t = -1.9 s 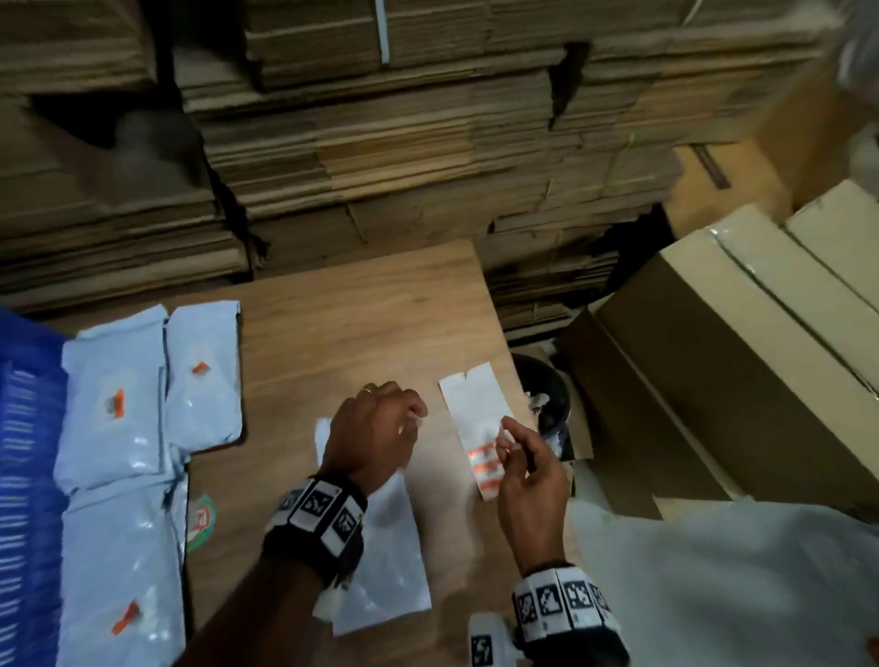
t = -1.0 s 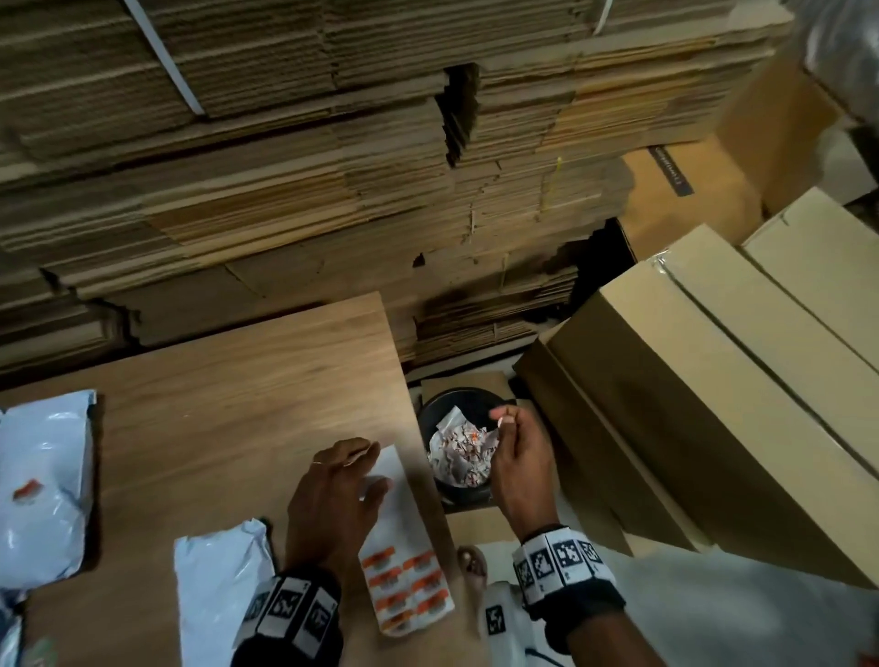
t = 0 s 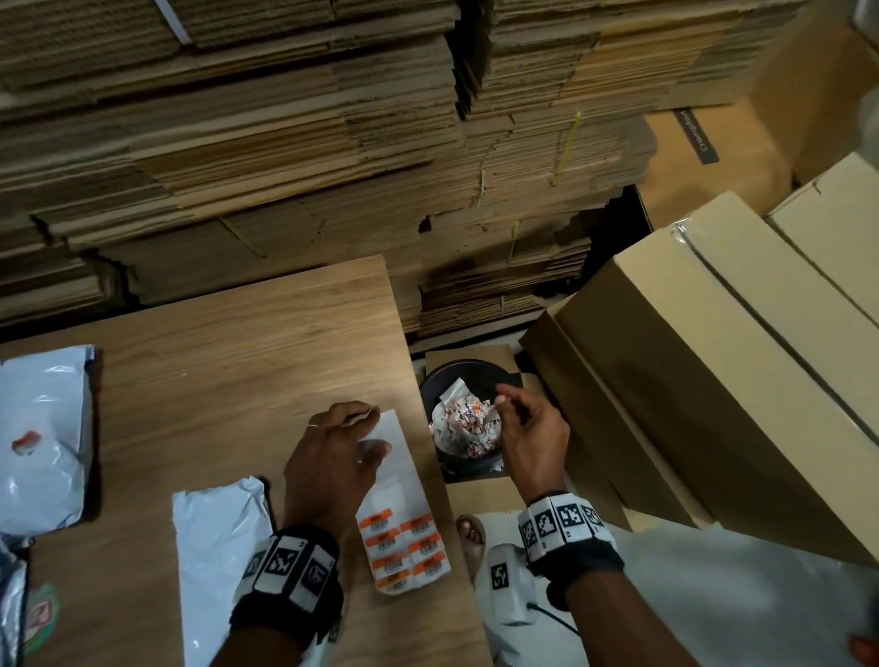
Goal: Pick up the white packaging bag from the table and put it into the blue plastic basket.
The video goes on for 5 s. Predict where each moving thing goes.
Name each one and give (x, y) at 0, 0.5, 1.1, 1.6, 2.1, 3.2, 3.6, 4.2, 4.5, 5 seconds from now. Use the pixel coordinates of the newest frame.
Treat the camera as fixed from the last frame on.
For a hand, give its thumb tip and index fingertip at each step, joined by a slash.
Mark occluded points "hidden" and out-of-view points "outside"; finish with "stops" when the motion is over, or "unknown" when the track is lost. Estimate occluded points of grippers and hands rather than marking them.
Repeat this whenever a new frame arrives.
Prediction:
white sheet of orange barcode stickers: (398, 502) (398, 502) (398, 502) (380, 477) (381, 479) (389, 483) stops
left hand: (383, 449)/(374, 417) (382, 447)/(373, 417) (380, 448)/(374, 414) (338, 463)/(323, 425) (363, 482)/(345, 477) (372, 478)/(363, 512) (365, 485)/(374, 494) (366, 483)/(370, 489) (370, 480)/(363, 475) (362, 476)/(356, 470)
right hand: (505, 398)/(501, 385) (528, 390)/(513, 377) (449, 465)/(441, 459) (384, 526)/(385, 503) (379, 527)/(387, 499) (387, 536)/(394, 501) (390, 526)/(394, 503) (381, 528)/(379, 522) (370, 540)/(372, 534) (358, 551)/(363, 547)

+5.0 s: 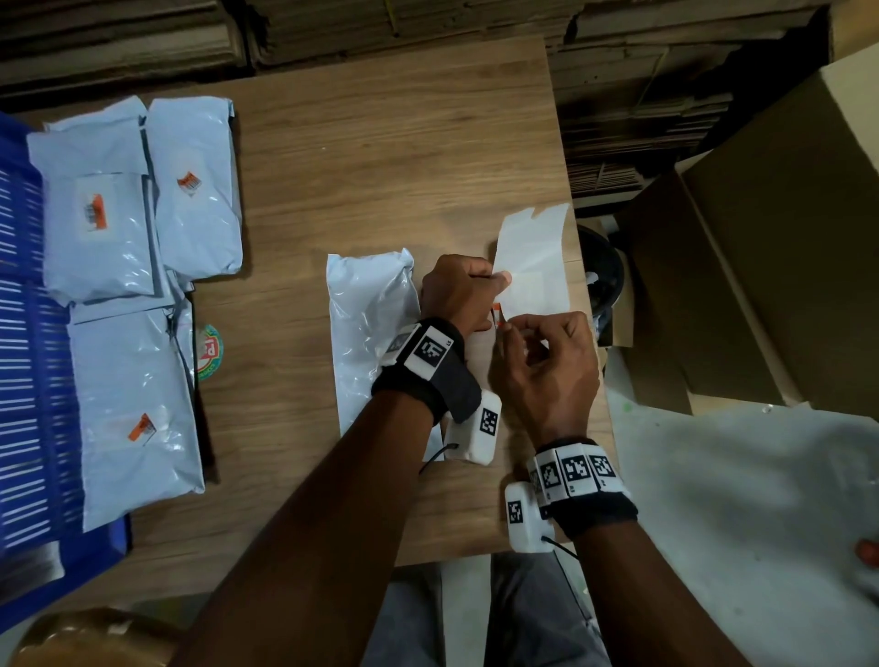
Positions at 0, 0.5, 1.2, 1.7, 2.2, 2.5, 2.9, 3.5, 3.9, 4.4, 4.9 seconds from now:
white sheet of orange barcode stickers: (533, 282) (534, 281) (519, 267) (515, 255) stops
orange barcode sticker: hidden (519, 323) (494, 317) (480, 323) (436, 364) (405, 374) (378, 375) stops
left hand: (508, 271)/(494, 269) (510, 272)/(500, 270) (469, 307)/(470, 310) (463, 325)/(469, 322) (436, 374)/(440, 375) (404, 390)/(418, 386) (373, 392)/(397, 394) (381, 390)/(394, 396) (383, 393)/(383, 405) (379, 391)/(386, 411) (388, 391)/(388, 413)
right hand: (511, 328)/(514, 327) (513, 333)/(516, 335) (518, 325)/(521, 320) (500, 330)/(498, 324) (448, 363)/(442, 347) (422, 360)/(412, 359) (387, 354)/(383, 358) (387, 357)/(383, 358) (383, 350)/(378, 348) (379, 352)/(380, 344) (395, 348)/(382, 343)

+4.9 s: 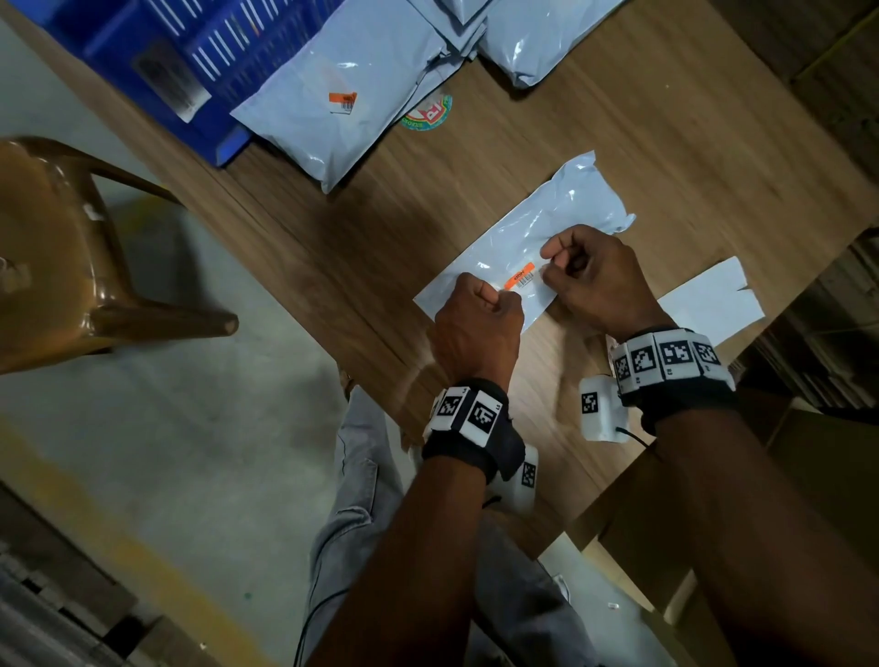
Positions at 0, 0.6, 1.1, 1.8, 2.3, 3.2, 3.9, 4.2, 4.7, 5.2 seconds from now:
long white packaging bag: (522, 250) (522, 250) (522, 250) (536, 254) (609, 232) outside outside outside outside outside
orange barcode sticker: (521, 278) (522, 276) (522, 276) (521, 275) (583, 263) outside outside outside outside outside
left hand: (508, 290)/(494, 303) (499, 277)/(493, 306) (509, 285)/(497, 306) (499, 263)/(469, 237) (559, 220)/(552, 220) outside outside outside outside outside
right hand: (548, 270)/(546, 257) (536, 251)/(548, 258) (544, 264)/(552, 259) (597, 239)/(626, 209) (723, 197)/(795, 168) outside outside outside outside outside

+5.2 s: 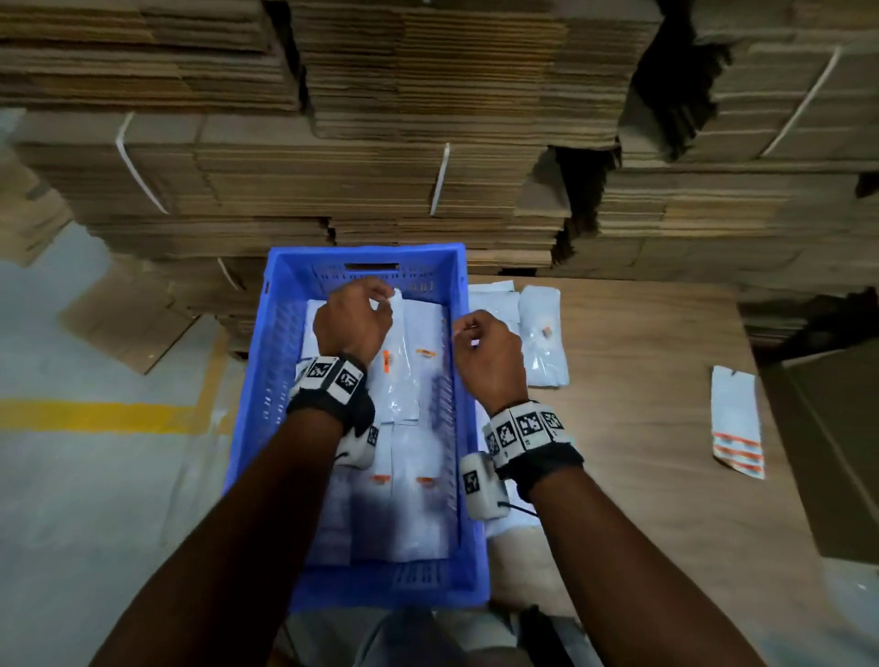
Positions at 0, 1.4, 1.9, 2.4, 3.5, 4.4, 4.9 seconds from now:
small white packaging bag: (543, 336) (551, 333) (647, 407) (649, 440) (640, 433) (636, 436) (649, 440)
torn orange label scrap: (547, 331) (547, 331) (654, 405) (659, 444) (653, 442) (664, 454) (687, 452)
left hand: (381, 304)/(389, 298) (541, 357)/(529, 341) (646, 432)/(630, 402) (652, 472)/(628, 441) (638, 419)/(635, 413) (635, 419)/(634, 414) (654, 416)/(643, 412)
right hand: (464, 336)/(452, 334) (577, 370)/(570, 367) (684, 449)/(677, 440) (686, 481)/(694, 476) (664, 455)/(657, 459) (670, 461)/(679, 468) (696, 460)/(689, 449)

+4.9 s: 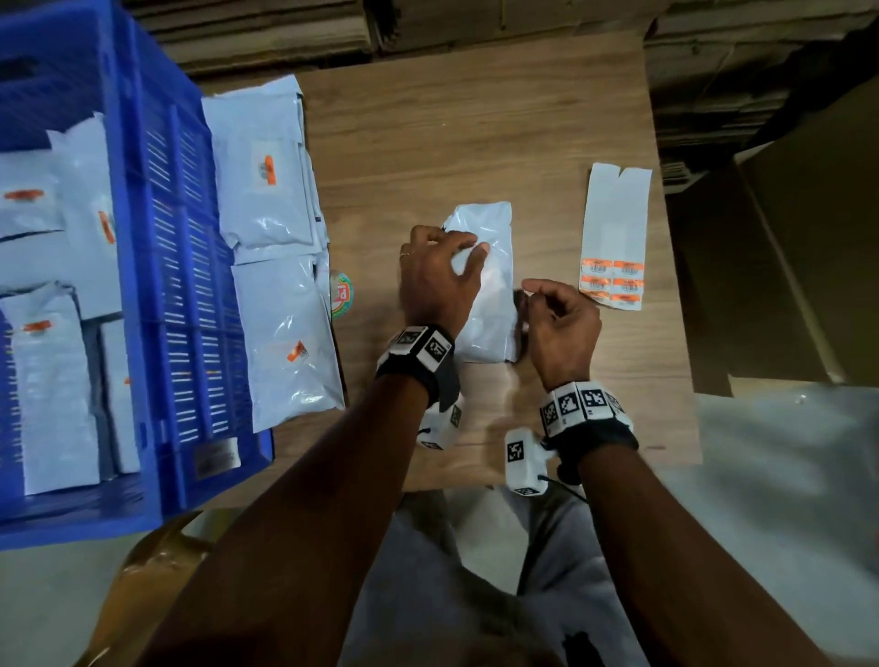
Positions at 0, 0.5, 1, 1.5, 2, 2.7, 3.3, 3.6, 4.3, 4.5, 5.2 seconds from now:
torn orange label scrap: (527, 290) (633, 258) (707, 233) (697, 235) hidden hidden hidden hidden hidden hidden hidden
left hand: (482, 248)/(474, 246) (570, 234)/(576, 231) (642, 237)/(619, 213) (639, 234)/(615, 213) (640, 235)/(614, 212) (643, 234)/(615, 211) (582, 236)/(586, 227) (587, 258)/(585, 249) (596, 286)/(579, 283) (596, 284)/(581, 282) (596, 271)/(584, 279)
right hand: (537, 299)/(525, 286) (641, 260)/(637, 252) (716, 238)/(717, 229) (714, 238)/(708, 228) (717, 232)/(708, 223) (723, 219)/(725, 213) (641, 275)/(640, 261) (628, 274)/(633, 264) (606, 267)/(599, 263) stops

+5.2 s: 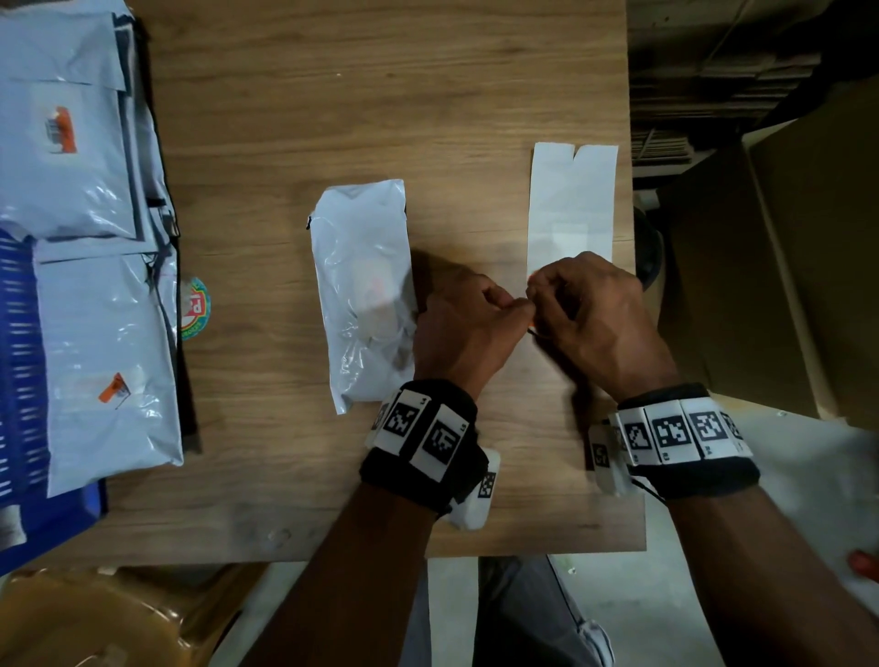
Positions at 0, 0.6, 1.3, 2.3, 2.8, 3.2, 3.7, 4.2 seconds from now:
orange barcode sticker: hidden hidden (555, 277) (555, 265) (487, 268) (436, 287) (367, 323) (371, 313)
left hand: (528, 297)/(513, 306) (530, 308)/(534, 264) (535, 305)/(535, 238) (513, 284)/(537, 270) (455, 277)/(470, 275) (416, 287)/(429, 294) (354, 324)/(358, 322) (351, 318)/(352, 311)
right hand: (541, 287)/(536, 288) (552, 287)/(545, 290) (569, 273)/(562, 281) (575, 265)/(565, 268) (518, 308)/(488, 266) (460, 291)/(476, 267) (392, 325)/(395, 320) (392, 312)/(392, 307)

